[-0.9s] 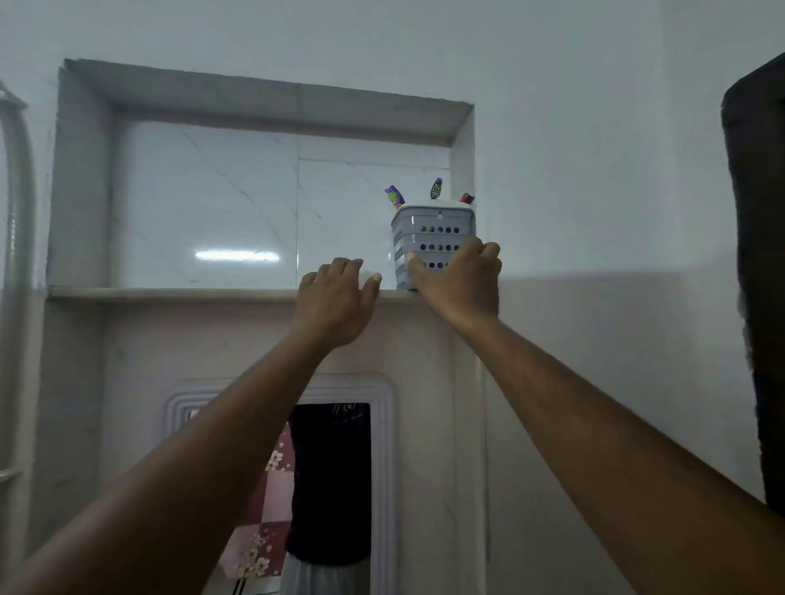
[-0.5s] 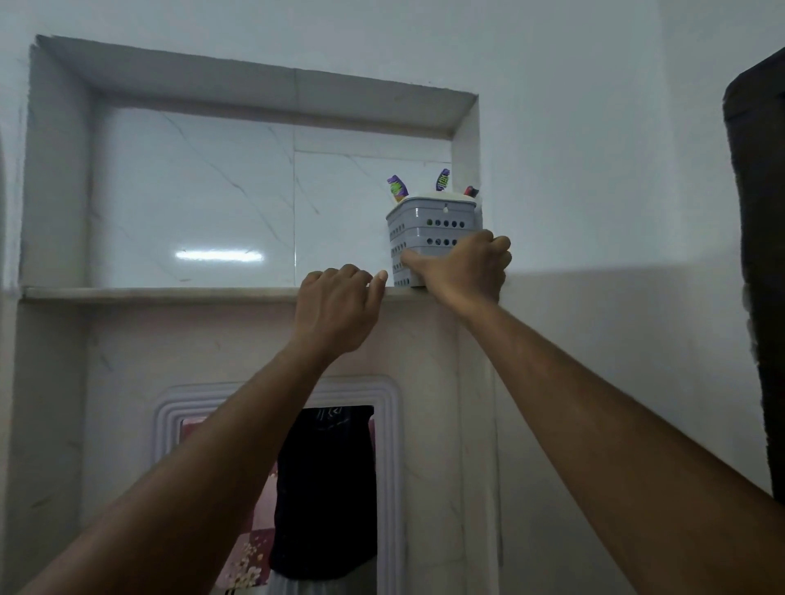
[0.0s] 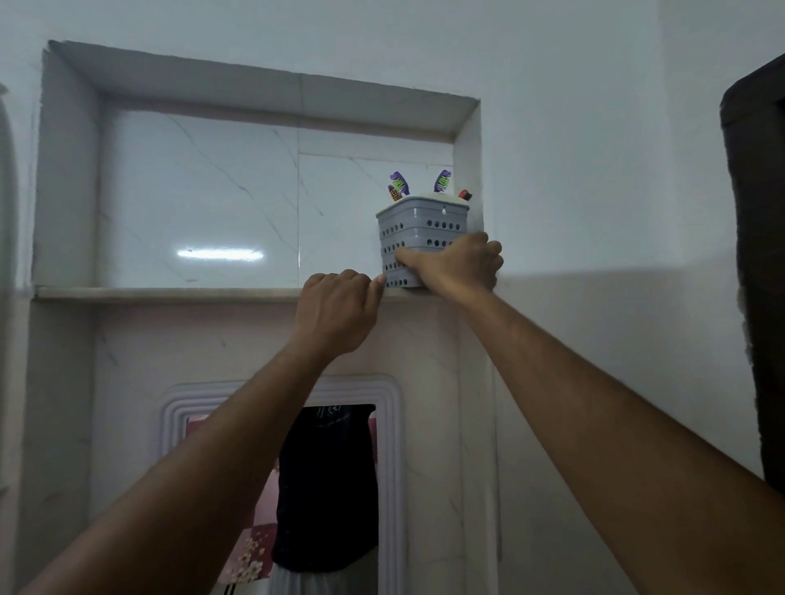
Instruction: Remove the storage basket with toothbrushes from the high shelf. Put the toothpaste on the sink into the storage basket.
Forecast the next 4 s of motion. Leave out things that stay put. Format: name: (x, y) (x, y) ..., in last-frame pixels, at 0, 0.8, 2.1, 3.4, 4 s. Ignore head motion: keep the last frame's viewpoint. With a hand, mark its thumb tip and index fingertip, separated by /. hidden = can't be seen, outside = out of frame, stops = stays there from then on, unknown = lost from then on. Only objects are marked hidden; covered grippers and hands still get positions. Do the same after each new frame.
gray perforated toothbrush basket: (423, 242) (495, 332) outside outside outside
left hand: (379, 276)/(356, 308) (398, 356)/(385, 334) outside outside outside
right hand: (396, 251)/(461, 243) (451, 356)/(526, 308) outside outside outside

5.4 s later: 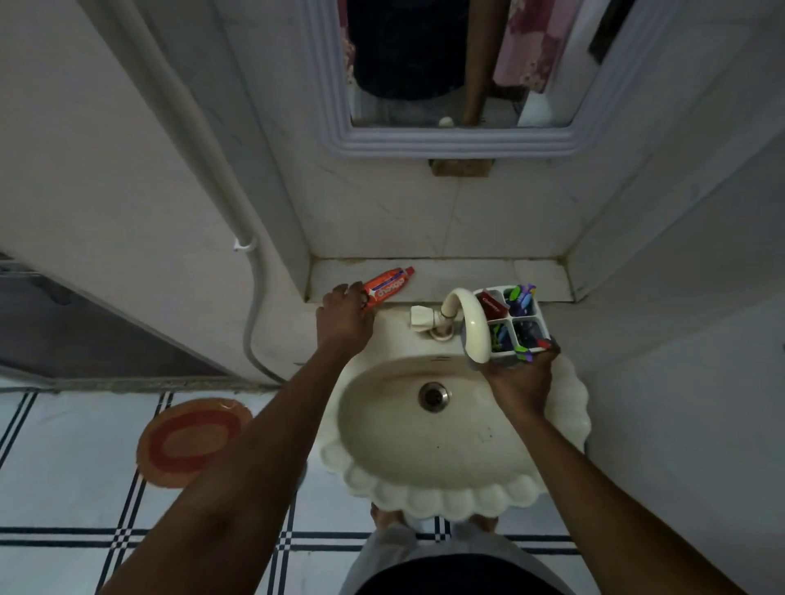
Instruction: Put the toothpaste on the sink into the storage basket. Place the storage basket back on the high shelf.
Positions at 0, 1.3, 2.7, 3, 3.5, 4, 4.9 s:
gray perforated toothbrush basket: (510, 325) (526, 335) (551, 344) (598, 327) outside hidden hidden
small red toothpaste tube with white cap: (491, 304) (510, 318) (536, 317) (587, 287) outside hidden hidden
long orange-red toothpaste tube: (383, 287) (496, 281) (582, 327) (652, 305) outside hidden hidden
left hand: (372, 311)/(358, 287) (482, 284)/(481, 269) (547, 293)/(546, 293) (549, 261)/(538, 251) outside unknown
right hand: (469, 362)/(530, 339) (491, 364)/(551, 338) (517, 360)/(568, 333) (566, 339)/(630, 308) outside unknown

